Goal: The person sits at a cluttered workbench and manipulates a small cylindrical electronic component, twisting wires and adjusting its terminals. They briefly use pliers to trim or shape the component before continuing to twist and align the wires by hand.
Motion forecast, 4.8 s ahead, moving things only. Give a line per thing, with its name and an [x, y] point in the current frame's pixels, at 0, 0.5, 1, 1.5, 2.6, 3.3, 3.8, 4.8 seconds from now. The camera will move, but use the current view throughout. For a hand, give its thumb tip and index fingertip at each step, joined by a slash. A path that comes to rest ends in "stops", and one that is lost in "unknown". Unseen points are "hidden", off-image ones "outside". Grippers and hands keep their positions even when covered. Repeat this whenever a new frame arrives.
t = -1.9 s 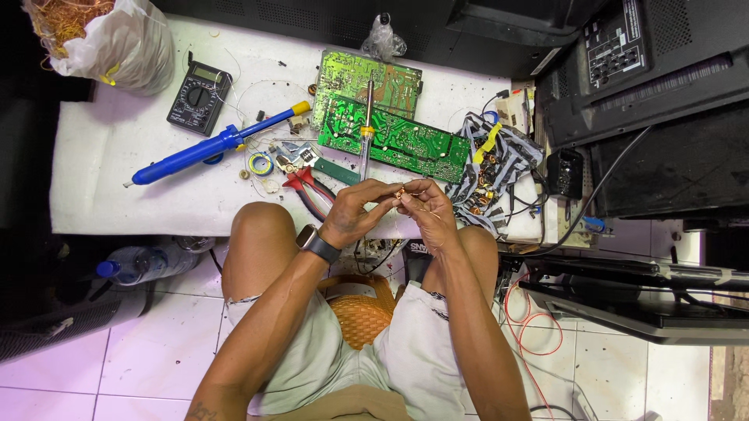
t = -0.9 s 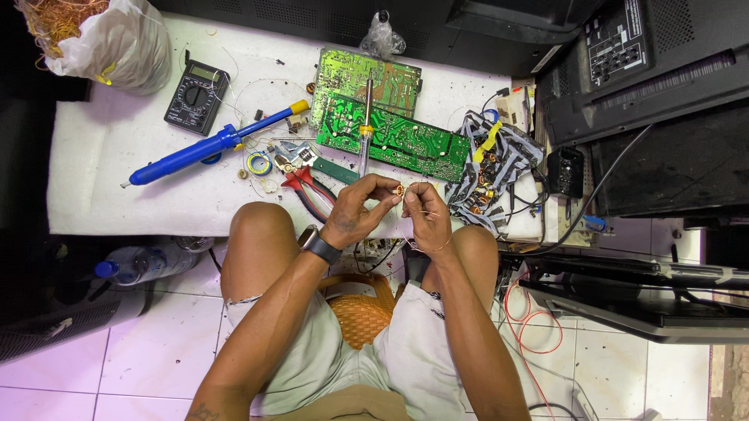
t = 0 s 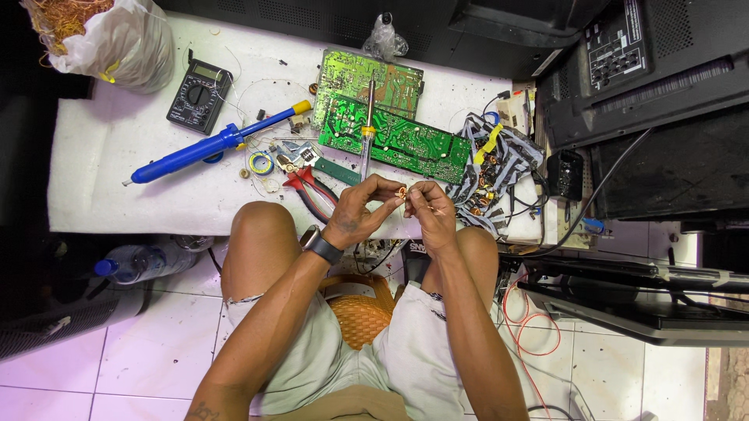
left hand: [401, 198]/[400, 186] [400, 200]/[399, 187] [401, 199]/[402, 181] [396, 198]/[402, 185] [400, 203]/[399, 198] [396, 198]/[392, 202] [399, 199]/[396, 204] [402, 197]/[407, 178]

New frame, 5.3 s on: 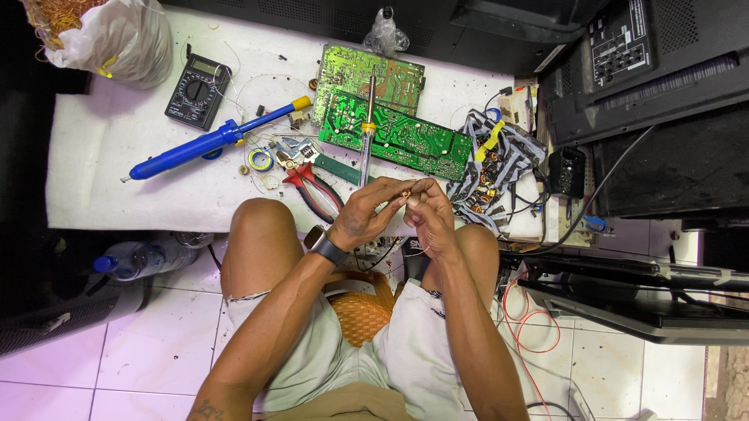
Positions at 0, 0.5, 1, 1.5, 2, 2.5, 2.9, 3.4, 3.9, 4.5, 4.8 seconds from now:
small copper-wire toroid coil: [406, 195] [394, 180] [397, 184] [401, 188] [401, 189] [396, 184] stops
left hand: [405, 198]/[415, 181] [393, 188]/[395, 166] [396, 188]/[399, 170] [402, 193]/[403, 175] stops

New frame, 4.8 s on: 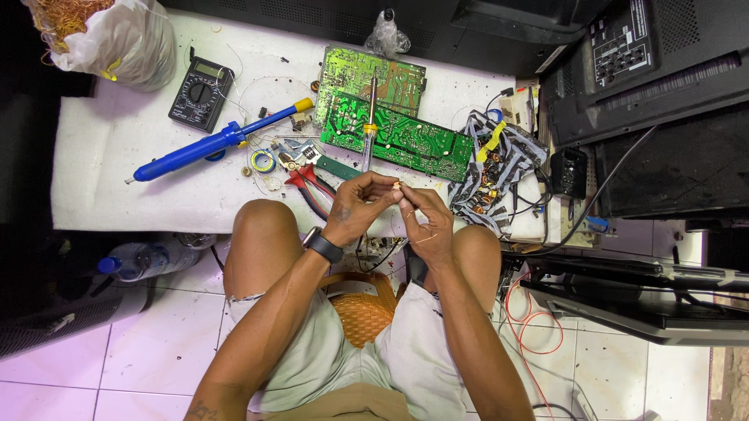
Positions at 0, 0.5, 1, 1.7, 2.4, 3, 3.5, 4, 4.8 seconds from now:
right hand: [401, 197]/[402, 186] [399, 199]/[404, 185] [420, 201]/[420, 185] [415, 194]/[417, 192] [404, 199]/[419, 185] [419, 194]/[418, 187] [411, 195]/[422, 181] [411, 195]/[419, 184] [411, 200]/[404, 192]

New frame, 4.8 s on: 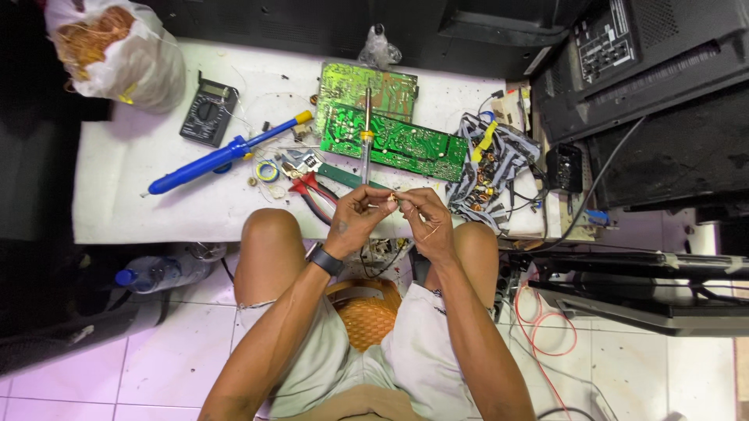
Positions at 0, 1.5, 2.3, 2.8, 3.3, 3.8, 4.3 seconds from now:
right hand: [406, 199]/[399, 191] [402, 200]/[405, 192] [416, 193]/[415, 192] [410, 194]/[407, 191] [403, 201]/[406, 182] [414, 203]/[423, 191] [405, 196]/[407, 191]

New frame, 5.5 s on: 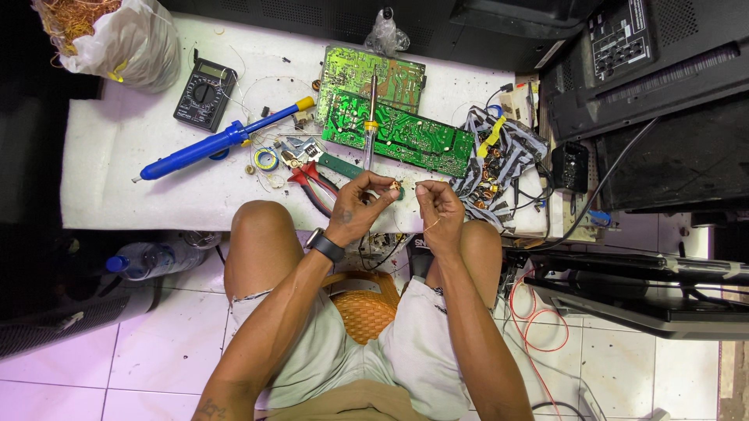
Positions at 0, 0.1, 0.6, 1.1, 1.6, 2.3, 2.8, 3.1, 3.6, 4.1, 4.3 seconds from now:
small copper-wire toroid coil: [396, 185] [395, 187] [397, 187] [396, 185] [395, 184] [395, 183] [394, 185] [399, 190] [394, 184] [385, 177] [383, 176]
left hand: [398, 192]/[392, 181] [399, 193]/[393, 182] [399, 194]/[394, 181] [398, 193]/[393, 181] [396, 191]/[392, 181] [392, 186]/[391, 175] [397, 192]/[391, 179] [402, 198]/[398, 185] [396, 191]/[392, 178] [386, 181]/[382, 171] [382, 180]/[382, 172]
right hand: [420, 189]/[419, 185] [419, 189]/[419, 187] [407, 195]/[411, 182] [409, 191]/[409, 186] [415, 189]/[422, 175] [416, 198]/[419, 206] [420, 187]/[421, 181] [405, 193]/[406, 192] [417, 188]/[416, 182] [396, 199]/[402, 182] [414, 189]/[409, 180]

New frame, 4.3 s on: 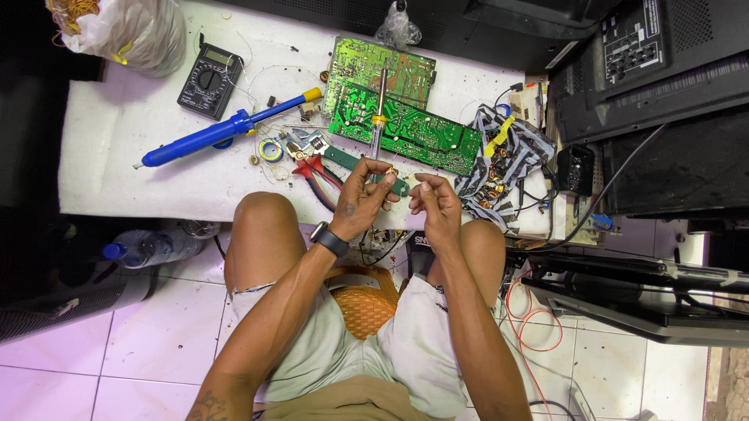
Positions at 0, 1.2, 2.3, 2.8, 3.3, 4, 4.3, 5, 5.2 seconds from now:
small copper-wire toroid coil: [392, 172] [404, 180] [406, 186] [408, 187] [400, 177] [406, 183] [401, 179] [383, 162] [393, 169]
left hand: [391, 176]/[391, 168] [404, 187]/[400, 175] [408, 192]/[405, 180] [410, 194]/[407, 182] [399, 181]/[396, 169] [407, 187]/[403, 178] [402, 184]/[399, 174] [382, 162]/[378, 155] [394, 174]/[388, 162]
right hand: [423, 186]/[418, 177] [421, 188]/[421, 182] [418, 189]/[417, 187] [417, 189]/[415, 186] [411, 189]/[417, 177] [422, 188]/[421, 174] [404, 194]/[419, 168] [430, 185]/[437, 169] [419, 188]/[420, 177]

